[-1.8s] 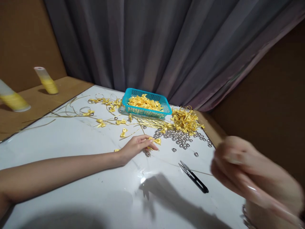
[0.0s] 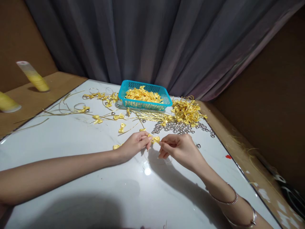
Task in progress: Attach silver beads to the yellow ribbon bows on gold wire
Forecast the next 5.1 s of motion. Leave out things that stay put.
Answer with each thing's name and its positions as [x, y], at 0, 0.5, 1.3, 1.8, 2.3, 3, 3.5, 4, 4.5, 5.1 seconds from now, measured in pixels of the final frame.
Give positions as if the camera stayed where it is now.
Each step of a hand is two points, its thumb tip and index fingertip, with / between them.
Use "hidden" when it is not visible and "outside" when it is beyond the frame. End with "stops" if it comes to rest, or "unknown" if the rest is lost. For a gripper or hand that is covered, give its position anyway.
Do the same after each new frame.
yellow ribbon bow: [153, 139] [153, 139] [159, 146] [160, 150] [160, 148] [161, 151] [160, 144] [161, 148] [156, 142] [156, 140]
silver bead: hidden hidden hidden hidden hidden [159, 155] [160, 153] [161, 151] [158, 145] [157, 146]
needle with yellow thread: [159, 142] [158, 143] [158, 139] [158, 140] [179, 130] [202, 118] [200, 116] hidden hidden [160, 147]
left hand: [153, 136]/[149, 145] [153, 137]/[149, 145] [156, 146]/[155, 153] [156, 149]/[157, 156] [156, 146]/[156, 156] [158, 150]/[159, 158] [158, 145]/[160, 149] [159, 148]/[159, 153] [156, 143]/[157, 149] [155, 142]/[155, 147]
right hand: [163, 145]/[160, 152] [161, 146]/[158, 136] [159, 138]/[162, 132] [158, 138]/[161, 130] [155, 141]/[158, 151] [206, 113]/[210, 123] [199, 116]/[206, 126] unknown

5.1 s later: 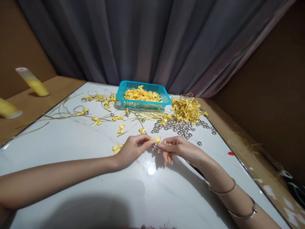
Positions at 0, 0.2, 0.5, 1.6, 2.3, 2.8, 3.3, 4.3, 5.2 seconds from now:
yellow ribbon bow: [155, 140] [156, 141] [158, 147] [158, 144] [159, 143] [156, 141] [155, 141] [155, 149] [151, 149]
silver bead: [156, 145] [157, 146] [158, 153] [157, 146] [157, 145] hidden hidden hidden hidden
needle with yellow thread: [159, 146] [169, 138] [196, 128] [174, 140] hidden hidden hidden [161, 172] [164, 187]
left hand: [154, 142]/[154, 146] [155, 142]/[155, 147] [157, 147]/[156, 152] [157, 144]/[156, 149] [155, 150]/[158, 142] [155, 146]/[160, 144] [154, 137]/[155, 146] [156, 145]/[157, 153] [151, 143]/[155, 141]
right hand: [158, 144]/[160, 154] [169, 132]/[171, 141] [196, 116]/[197, 121] [175, 135]/[178, 140] [161, 145]/[166, 155] [158, 147]/[159, 154] [160, 148]/[164, 151] [164, 170]/[162, 173] [133, 125]/[127, 126]

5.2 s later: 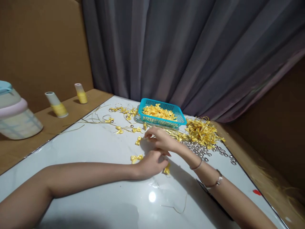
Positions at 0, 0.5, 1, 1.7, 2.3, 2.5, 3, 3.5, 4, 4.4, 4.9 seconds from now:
gold wire strand: [146, 138] [170, 156] [167, 147] [170, 140] [165, 184] [166, 184] [165, 186] [163, 184] [162, 180] [165, 180] [163, 183]
left hand: [168, 160]/[172, 158] [169, 153]/[169, 152] [173, 156]/[168, 143] [168, 146]/[166, 153] [163, 188]/[164, 198] [164, 187]/[163, 198] [161, 192]/[162, 197] [163, 190]/[159, 197] [166, 179]/[163, 194] [164, 182]/[161, 191] [163, 185]/[158, 190]
right hand: [152, 139]/[146, 139] [163, 146]/[163, 140] [171, 145]/[172, 142] [178, 151]/[174, 151] [169, 184]/[168, 186] [169, 184]/[168, 182] [168, 187]/[168, 184] [166, 184]/[164, 189] [164, 181]/[166, 187] [167, 179]/[165, 177] [163, 183]/[163, 187]

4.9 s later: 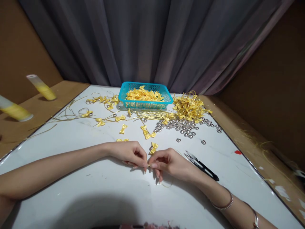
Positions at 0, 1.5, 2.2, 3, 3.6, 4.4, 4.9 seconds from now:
yellow ribbon bow: [153, 148] [153, 148] [153, 148] [153, 148] [153, 148] [152, 165] [152, 149]
silver bead: [151, 149] [151, 149] [151, 149] hidden hidden [147, 166] hidden
gold wire strand: [148, 165] [149, 167] [151, 167] [155, 154] [179, 141] [166, 170] [160, 163]
left hand: [148, 168]/[145, 173] [148, 170]/[146, 172] [149, 170]/[150, 174] [153, 157]/[154, 161] [159, 149]/[161, 146] [150, 162]/[147, 159] [149, 146]/[150, 147]
right hand: [147, 166]/[149, 170] [146, 170]/[151, 172] [153, 169]/[151, 172] [157, 157]/[154, 159] [186, 140]/[183, 146] [173, 173]/[173, 176] [166, 168]/[163, 169]

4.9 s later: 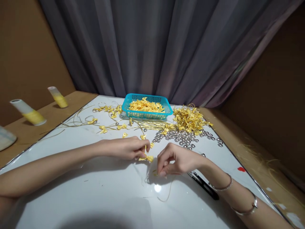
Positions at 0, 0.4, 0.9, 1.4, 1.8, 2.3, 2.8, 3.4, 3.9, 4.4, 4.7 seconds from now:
yellow ribbon bow: [147, 158] [159, 145] [162, 156] [163, 153] [163, 152] [162, 153] [162, 151] [165, 156] [162, 155] [160, 158] [158, 157]
gold wire strand: [154, 173] [155, 167] [163, 160] [163, 158] [164, 159] [163, 158] [165, 160] [165, 164] [164, 162] [163, 164] [157, 166]
left hand: [145, 155]/[146, 156] [153, 147]/[156, 149] [152, 155]/[160, 160] [157, 155]/[163, 157] [161, 156]/[163, 157] [160, 150]/[163, 149] [162, 154]/[164, 151] [163, 156]/[164, 153] [163, 145]/[157, 151] [161, 153]/[154, 166] [158, 156]/[152, 166]
right hand: [160, 178]/[157, 180] [159, 172]/[157, 177] [168, 158]/[164, 163] [166, 154]/[164, 158] [166, 153]/[166, 160] [166, 153]/[166, 159] [166, 153]/[164, 159] [165, 158]/[166, 148] [164, 157]/[168, 148] [163, 157]/[166, 149] [159, 160]/[163, 150]

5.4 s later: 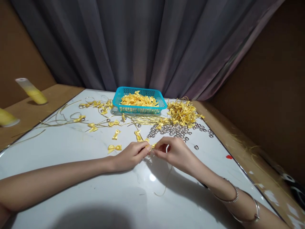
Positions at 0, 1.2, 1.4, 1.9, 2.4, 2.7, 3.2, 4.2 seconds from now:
right hand: [154, 151]/[156, 152] [161, 140]/[157, 145] [158, 143]/[157, 147] [153, 149]/[155, 152] [155, 147]/[155, 153] [155, 147]/[156, 152] [155, 148]/[155, 153] [151, 149]/[151, 148]

